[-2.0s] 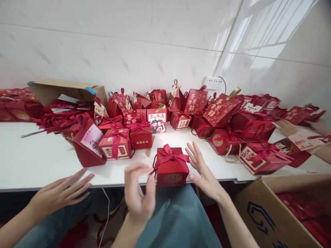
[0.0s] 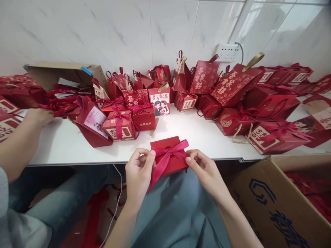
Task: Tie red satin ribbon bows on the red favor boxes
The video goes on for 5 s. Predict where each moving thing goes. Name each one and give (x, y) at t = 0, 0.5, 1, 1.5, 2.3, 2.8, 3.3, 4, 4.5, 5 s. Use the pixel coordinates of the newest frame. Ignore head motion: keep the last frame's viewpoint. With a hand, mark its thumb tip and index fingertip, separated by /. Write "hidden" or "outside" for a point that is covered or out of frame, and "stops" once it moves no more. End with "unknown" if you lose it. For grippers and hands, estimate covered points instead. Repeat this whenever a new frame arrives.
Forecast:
red favor box with cord handle: (169, 156) (171, 149) (174, 146) (175, 150) (165, 147) (165, 148) (167, 150) (168, 153) (165, 162) (164, 161)
red satin ribbon: (169, 152) (167, 134) (176, 116) (167, 120) (164, 142) (165, 140) (164, 140) (165, 139) (170, 137) (168, 129)
left hand: (153, 151)/(150, 159) (117, 135)/(108, 136) (144, 75)/(141, 71) (121, 67)/(117, 59) (157, 132)/(158, 134) (162, 133)/(161, 137) (161, 133)/(161, 135) (165, 137)/(165, 139) (164, 139)/(162, 139) unknown
right hand: (187, 156)/(192, 164) (227, 126)/(228, 131) (224, 42)/(201, 65) (254, 32)/(228, 81) (170, 135)/(170, 139) (166, 131)/(166, 134) (170, 135)/(169, 135) (174, 139)/(174, 140) (179, 144)/(184, 139) (202, 110)/(194, 102)

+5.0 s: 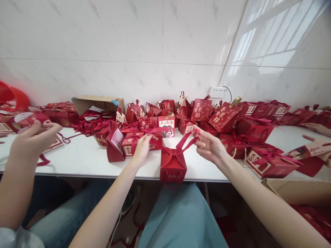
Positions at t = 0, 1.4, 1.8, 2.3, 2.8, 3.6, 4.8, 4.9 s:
red satin ribbon: (175, 147) (177, 115) (176, 114) (173, 116) (170, 124) (173, 125) (173, 157) (173, 156)
right hand: (198, 134)/(193, 128) (185, 110)/(184, 112) (180, 114)/(179, 118) (175, 115)/(181, 115) (174, 130)/(176, 133) (179, 126)/(176, 122) (181, 155)/(184, 163) (180, 156)/(184, 161)

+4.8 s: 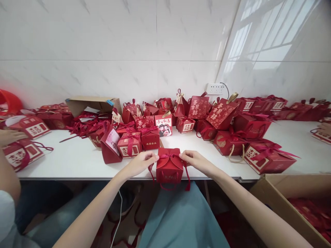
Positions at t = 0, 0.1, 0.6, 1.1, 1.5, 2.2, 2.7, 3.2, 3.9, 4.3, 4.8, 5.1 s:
red satin ribbon: (170, 156) (169, 156) (169, 157) (168, 158) (163, 157) (166, 153) (165, 152) (165, 153) (168, 155) stops
left hand: (160, 155)/(154, 163) (160, 159)/(154, 164) (157, 155)/(152, 162) (154, 156)/(150, 163) (158, 152)/(152, 160) (163, 149)/(168, 154) (167, 146)/(167, 146) (165, 155)/(164, 156) (168, 149)/(167, 158) (169, 152)/(169, 159) (160, 150)/(160, 160) (157, 154)/(156, 161)
right hand: (177, 154)/(181, 162) (177, 155)/(182, 160) (181, 155)/(189, 161) (183, 157)/(189, 162) (166, 152)/(168, 156) (167, 154)/(165, 150) (166, 155)/(169, 150) (168, 151)/(171, 151) (171, 151)/(172, 150) (168, 157)/(169, 158) (176, 155)/(177, 157) (184, 157)/(179, 159)

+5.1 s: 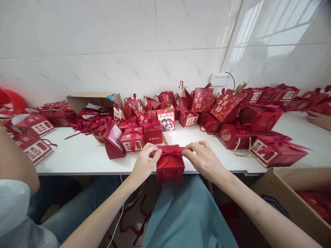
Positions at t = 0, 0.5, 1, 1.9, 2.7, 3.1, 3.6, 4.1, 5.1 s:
red favor box with cord handle: (170, 164) (172, 165) (169, 165) (173, 162) (168, 152) (176, 155) (174, 157) stops
red satin ribbon: (170, 151) (172, 156) (169, 155) (172, 154) (166, 143) (174, 145) (172, 146) (172, 149) (173, 152)
left hand: (160, 149)/(159, 156) (163, 156)/(160, 162) (160, 154)/(157, 160) (161, 152)/(160, 157) (152, 148)/(151, 143) (161, 150)/(161, 149) (159, 145)/(158, 148) (159, 168)/(156, 178) (173, 152)/(174, 158)
right hand: (188, 152)/(182, 153) (179, 157)/(189, 166) (181, 154)/(186, 163) (187, 153)/(192, 161) (190, 160)/(191, 169) (178, 162)/(184, 140) (176, 162)/(184, 138) (176, 163)/(185, 139) (184, 153)/(186, 145)

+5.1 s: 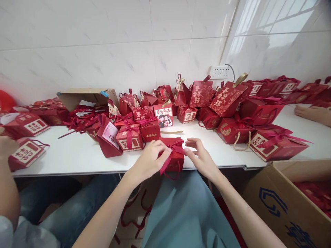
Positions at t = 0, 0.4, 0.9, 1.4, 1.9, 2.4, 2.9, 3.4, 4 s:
red favor box with cord handle: (172, 154) (172, 155) (171, 153) (170, 154) (169, 154) (170, 155) (170, 156) (169, 153) (193, 160)
red satin ribbon: (171, 149) (172, 153) (171, 151) (171, 151) (168, 146) (169, 148) (169, 147) (169, 148) (199, 168)
left hand: (171, 150)/(172, 156) (170, 152)/(174, 151) (169, 152)/(174, 146) (167, 151)/(172, 143) (159, 141)/(153, 151) (158, 144)/(154, 152) (157, 142)/(154, 151) (160, 147)/(159, 150) (203, 188)/(209, 192)
right hand: (182, 150)/(184, 142) (179, 153)/(185, 163) (178, 155)/(184, 165) (183, 163)/(190, 170) (172, 136)/(182, 143) (179, 142)/(184, 150) (187, 146)/(184, 144) (173, 168)/(179, 133) (192, 175)/(226, 134)

